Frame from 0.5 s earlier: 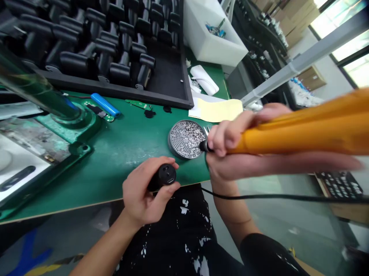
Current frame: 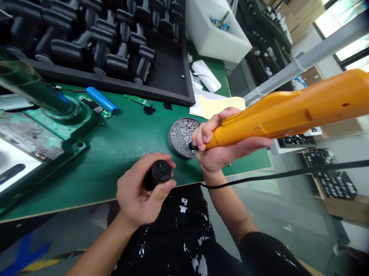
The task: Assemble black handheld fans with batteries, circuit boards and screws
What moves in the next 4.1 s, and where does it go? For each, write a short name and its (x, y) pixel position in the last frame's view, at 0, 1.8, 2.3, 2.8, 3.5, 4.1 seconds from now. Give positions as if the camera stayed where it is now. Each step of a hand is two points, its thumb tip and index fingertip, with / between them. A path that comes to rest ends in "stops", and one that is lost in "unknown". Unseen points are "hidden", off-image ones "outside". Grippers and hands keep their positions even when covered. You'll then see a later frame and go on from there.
orange electric screwdriver: (283, 113) hidden hidden hidden (264, 133) (263, 134)
black handheld fan: (158, 173) (180, 172) (182, 174) (158, 172) (145, 158) (156, 155)
left hand: (173, 178)/(169, 159) (188, 186)/(187, 167) (189, 186)/(190, 171) (181, 177)/(182, 161) (164, 151)/(166, 144) (184, 155)/(185, 155)

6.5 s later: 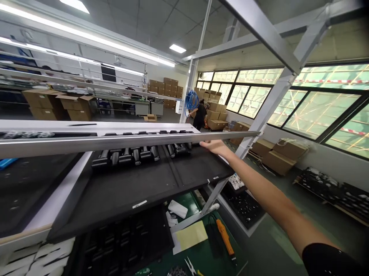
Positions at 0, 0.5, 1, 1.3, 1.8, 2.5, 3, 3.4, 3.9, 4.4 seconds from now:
black handheld fan: (147, 242) (147, 242) (147, 242) (147, 242) (160, 267) outside outside outside outside outside
right hand: (199, 142)/(203, 146) (193, 141)/(193, 141) (202, 157)/(201, 149) (154, 238)/(156, 231) (167, 263)/(162, 252) outside outside outside outside outside

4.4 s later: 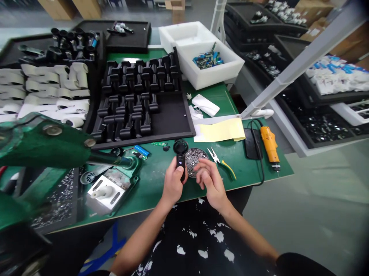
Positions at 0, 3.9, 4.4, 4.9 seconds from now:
orange electric screwdriver: (270, 146) (270, 146) (270, 146) (269, 137)
black handheld fan: (180, 157) (214, 141) (180, 170) (161, 166)
left hand: (182, 164)/(185, 169) (193, 177)/(192, 153) (179, 177)/(179, 175) (165, 173)/(153, 165)
right hand: (203, 173)/(199, 161) (222, 123)/(202, 131) (198, 161)/(189, 160) (266, 141)/(276, 138)

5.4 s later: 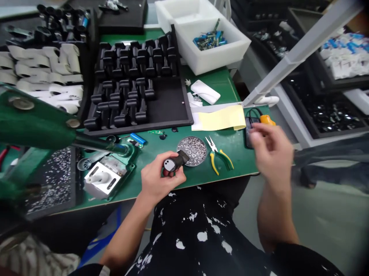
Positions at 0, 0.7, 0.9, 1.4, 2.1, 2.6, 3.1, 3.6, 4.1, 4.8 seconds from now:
black handheld fan: (174, 163) (188, 173) (189, 168) (191, 169) (194, 168) (195, 168) (196, 168) (196, 177) (189, 178) (187, 175)
small round cap sticker: (169, 164) (190, 173) (192, 168) hidden hidden hidden hidden hidden hidden hidden
left hand: (176, 167)/(176, 158) (189, 175)/(191, 168) (192, 172)/(193, 164) (191, 171)/(193, 165) (193, 171)/(194, 167) (196, 170)/(198, 162) (193, 170)/(196, 163) (198, 181)/(196, 180) (189, 183)/(188, 174) (188, 180)/(191, 171)
right hand: (253, 138)/(253, 128) (195, 178)/(192, 173) (198, 173)/(194, 171) (199, 172)/(196, 171) (201, 173)/(200, 175) (202, 172)/(200, 171) (204, 171)/(202, 172) (206, 180)/(207, 178) (193, 181)/(196, 180) (188, 183)/(193, 176)

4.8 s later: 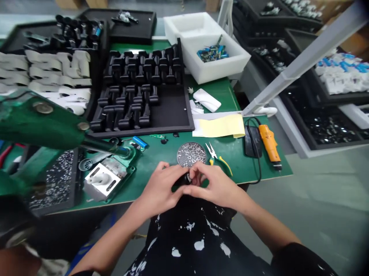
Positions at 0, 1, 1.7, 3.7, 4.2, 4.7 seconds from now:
black handheld fan: (186, 179) (187, 182) (176, 184) hidden (162, 176) (154, 175)
small round cap sticker: hidden (193, 179) (199, 169) hidden hidden hidden
left hand: (187, 184)/(190, 175) (196, 188)/(194, 179) (192, 179)/(190, 177) unknown
right hand: (187, 187)/(192, 180) (194, 178)/(197, 182) (201, 168)/(199, 170) unknown

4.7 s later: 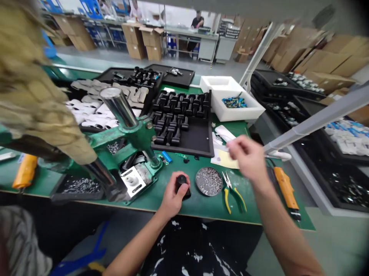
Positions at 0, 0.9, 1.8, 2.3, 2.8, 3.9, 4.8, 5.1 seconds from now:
black handheld fan: (183, 186) (188, 189) (178, 205) (184, 196) (189, 195) (214, 197) (215, 183) (217, 183)
black fan with white label: hidden hidden hidden hidden hidden (173, 197) (201, 189) (203, 186)
black handheld fan: hidden hidden hidden hidden hidden (194, 199) (184, 186) (183, 183)
left hand: (185, 184)/(186, 179) (189, 182)/(192, 179) (183, 207)/(183, 190) unknown
right hand: (228, 142)/(229, 149) (223, 158)/(221, 156) (176, 222)/(172, 195) (181, 202)/(178, 197) (181, 203)/(183, 198) (194, 207)/(197, 192) (203, 183)/(200, 169) (206, 180)/(204, 167)

